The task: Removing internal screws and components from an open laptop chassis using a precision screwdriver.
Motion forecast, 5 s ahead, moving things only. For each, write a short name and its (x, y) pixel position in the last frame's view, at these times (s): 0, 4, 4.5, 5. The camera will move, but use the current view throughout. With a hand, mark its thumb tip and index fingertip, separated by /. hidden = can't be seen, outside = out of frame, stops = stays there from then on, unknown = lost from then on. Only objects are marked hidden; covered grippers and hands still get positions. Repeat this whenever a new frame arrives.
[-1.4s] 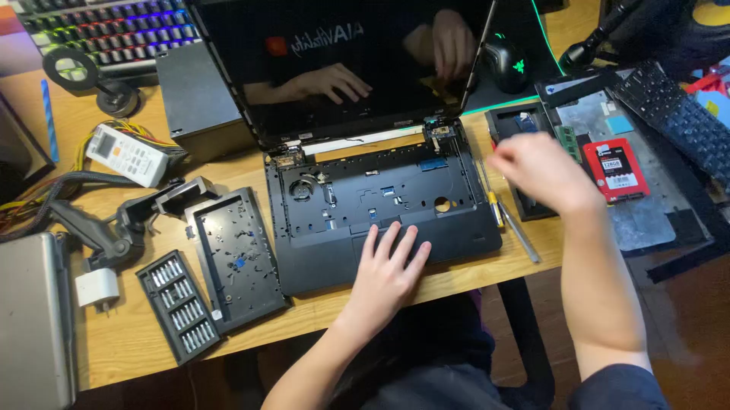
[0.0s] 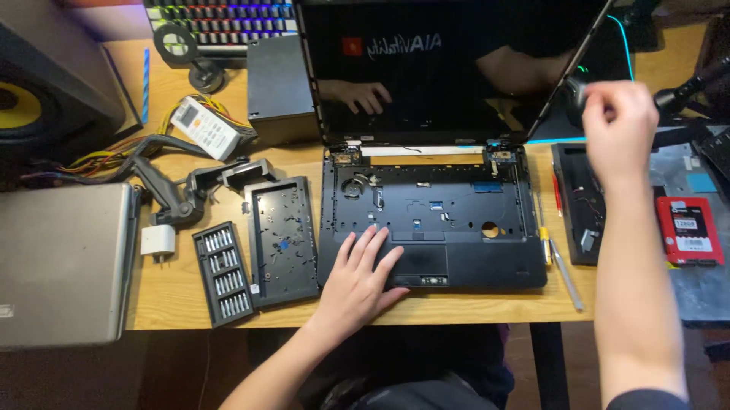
black mouse with green logo: (578, 100) (574, 86) (576, 85) (567, 89)
right hand: (596, 99)/(589, 99) (560, 96)/(577, 69) (561, 96)/(576, 72) (548, 105)/(576, 63)

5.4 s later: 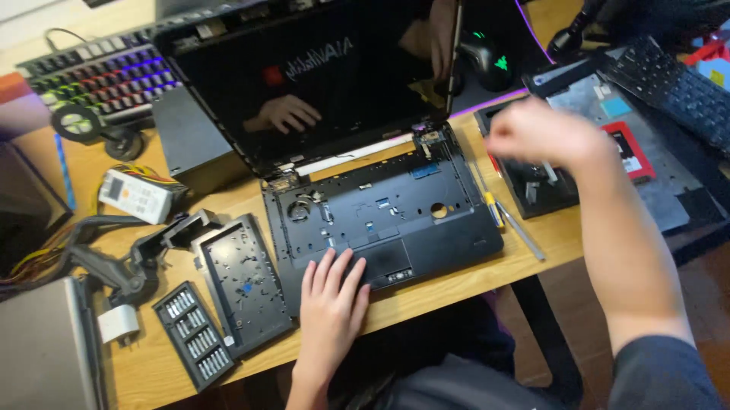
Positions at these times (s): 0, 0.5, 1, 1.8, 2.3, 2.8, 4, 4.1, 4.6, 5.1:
yellow and blue screwdriver: (493, 206) (487, 192) (492, 201) stops
black mouse with green logo: (488, 61) (488, 61) (488, 61) (488, 61) (480, 42) (487, 54) (486, 56) (484, 57) (481, 58) (490, 74)
left hand: (365, 286)/(359, 259) (374, 295)/(363, 259) (377, 291)/(365, 257) (374, 294)/(362, 261) (374, 291)/(360, 261) (374, 292)/(361, 261) (373, 294)/(360, 263) (373, 295)/(360, 263) (373, 295)/(359, 265) (309, 302)/(295, 280)
right hand: (491, 139)/(499, 140) (485, 197)/(488, 185) (417, 275)/(408, 242) (436, 237)/(428, 215) (462, 54)/(467, 35) (480, 64)/(487, 33) (484, 70)/(491, 42) (483, 71)/(490, 44) (481, 73)/(486, 46) (500, 53)/(503, 48)

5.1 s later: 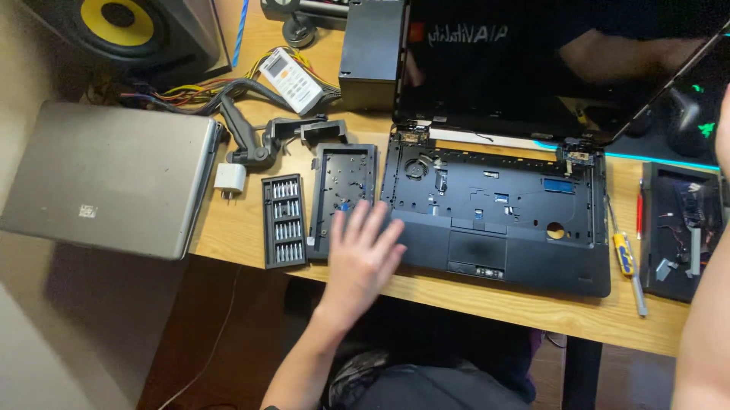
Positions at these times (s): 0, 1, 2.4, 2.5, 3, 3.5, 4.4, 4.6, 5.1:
black mouse with green logo: (691, 116) (691, 116) (689, 106) (690, 106) (704, 126) stops
left hand: (399, 248)/(397, 223) (382, 241)/(373, 210) (478, 264)/(484, 240) (478, 264)/(484, 240) (475, 264)/(483, 239) (477, 261)/(485, 236) (484, 278)/(488, 235) (480, 281)/(490, 232) (417, 250)/(409, 212)
right hand: (709, 101)/(713, 97) (579, 213)/(580, 192) (669, 128)/(700, 98) (668, 128)/(699, 98) (714, 106)/outside (674, 133)/(687, 115) (615, 227)/(622, 223) (602, 241)/(615, 234) (484, 275)/(489, 233)

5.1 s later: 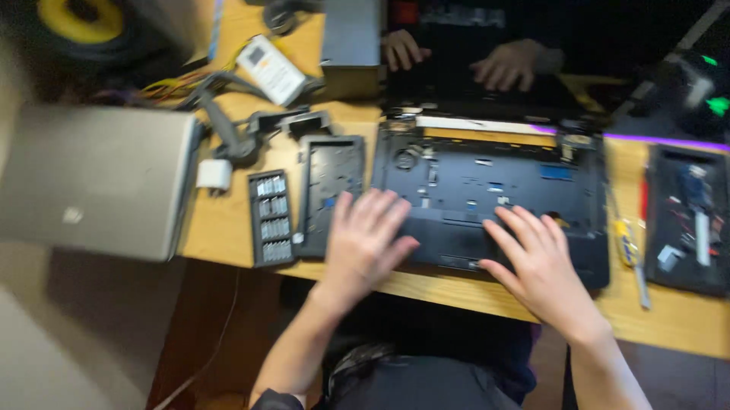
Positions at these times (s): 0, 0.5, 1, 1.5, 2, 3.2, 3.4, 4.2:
silver precision screwdriver: (641, 281) (641, 281) (641, 281) (636, 288) (632, 295) (489, 308) (499, 317) (495, 335)
left hand: (413, 243)/(403, 204) (276, 209)/(244, 180) (252, 203)/(246, 187) (298, 238)/(302, 230) (491, 293)/(504, 272) (475, 299)/(470, 283) (477, 306)/(469, 289) (468, 314)/(460, 298)
right hand: (482, 266)/(488, 223) (474, 260)/(476, 223) (471, 260)/(475, 225) (558, 264)/(561, 252) (630, 298)/(649, 283) (514, 316)/(515, 298) (514, 319)/(513, 297) (519, 357)/(512, 317)

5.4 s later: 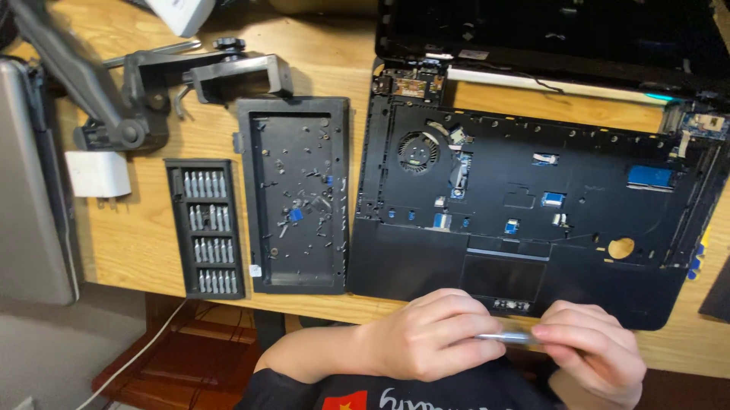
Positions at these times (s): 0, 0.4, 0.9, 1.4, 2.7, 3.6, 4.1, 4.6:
silver precision screwdriver: (513, 337) (513, 331) (515, 328) (611, 277) (615, 251) (609, 253) (606, 249) (592, 239)
small screwdriver bit: hidden hidden hidden (583, 212) (580, 224) (564, 223) (562, 221) (546, 210)
left hand: (486, 354)/(497, 344) (487, 352)/(514, 331) (490, 332)/(506, 319) (494, 308)/(511, 272) (269, 217)/(258, 205) (322, 256)/(323, 237) (321, 273)/(335, 253) (270, 222)/(260, 222)
right hand: (541, 358)/(544, 326) (536, 368)/(535, 329) (529, 343)/(537, 325) (611, 292)/(633, 291) (626, 277)/(643, 286) (621, 270)/(641, 285) (617, 267)/(636, 281) (601, 257)/(624, 275)

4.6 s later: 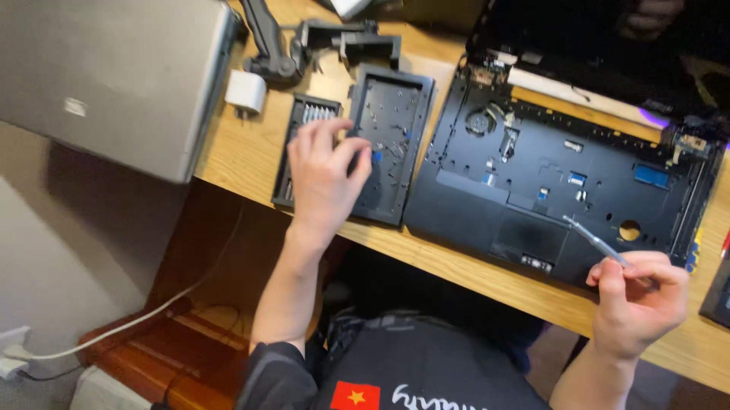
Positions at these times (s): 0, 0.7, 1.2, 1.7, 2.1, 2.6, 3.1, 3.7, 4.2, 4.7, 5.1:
silver precision screwdriver: (603, 247) (604, 256) (597, 255) (573, 280) (568, 301) (564, 288) (567, 292) (570, 291) (619, 288) (718, 244) (688, 201)
small screwdriver bit: (568, 220) (563, 221) (554, 220) (533, 254) (524, 272) (524, 260) (527, 268) (527, 269) (565, 259) (654, 217) (634, 185)
left hand: (366, 153)/(362, 148) (386, 190)/(388, 176) (361, 162)/(359, 156) (445, 221)/(452, 210) (516, 246)/(528, 250) (513, 252)/(522, 252) (517, 262)/(524, 258) (531, 273)/(543, 258) (531, 253)/(550, 232) (572, 296)/(596, 235) (583, 292)/(592, 230)
right hand: (610, 264)/(628, 281) (604, 271)/(623, 283) (596, 270)/(616, 280) (583, 292)/(604, 303) (583, 311)/(601, 305) (578, 295)/(598, 292) (579, 300)/(597, 298) (577, 305)/(600, 302) (628, 302)/(652, 300) (728, 263)/outside (685, 213)/(690, 194)

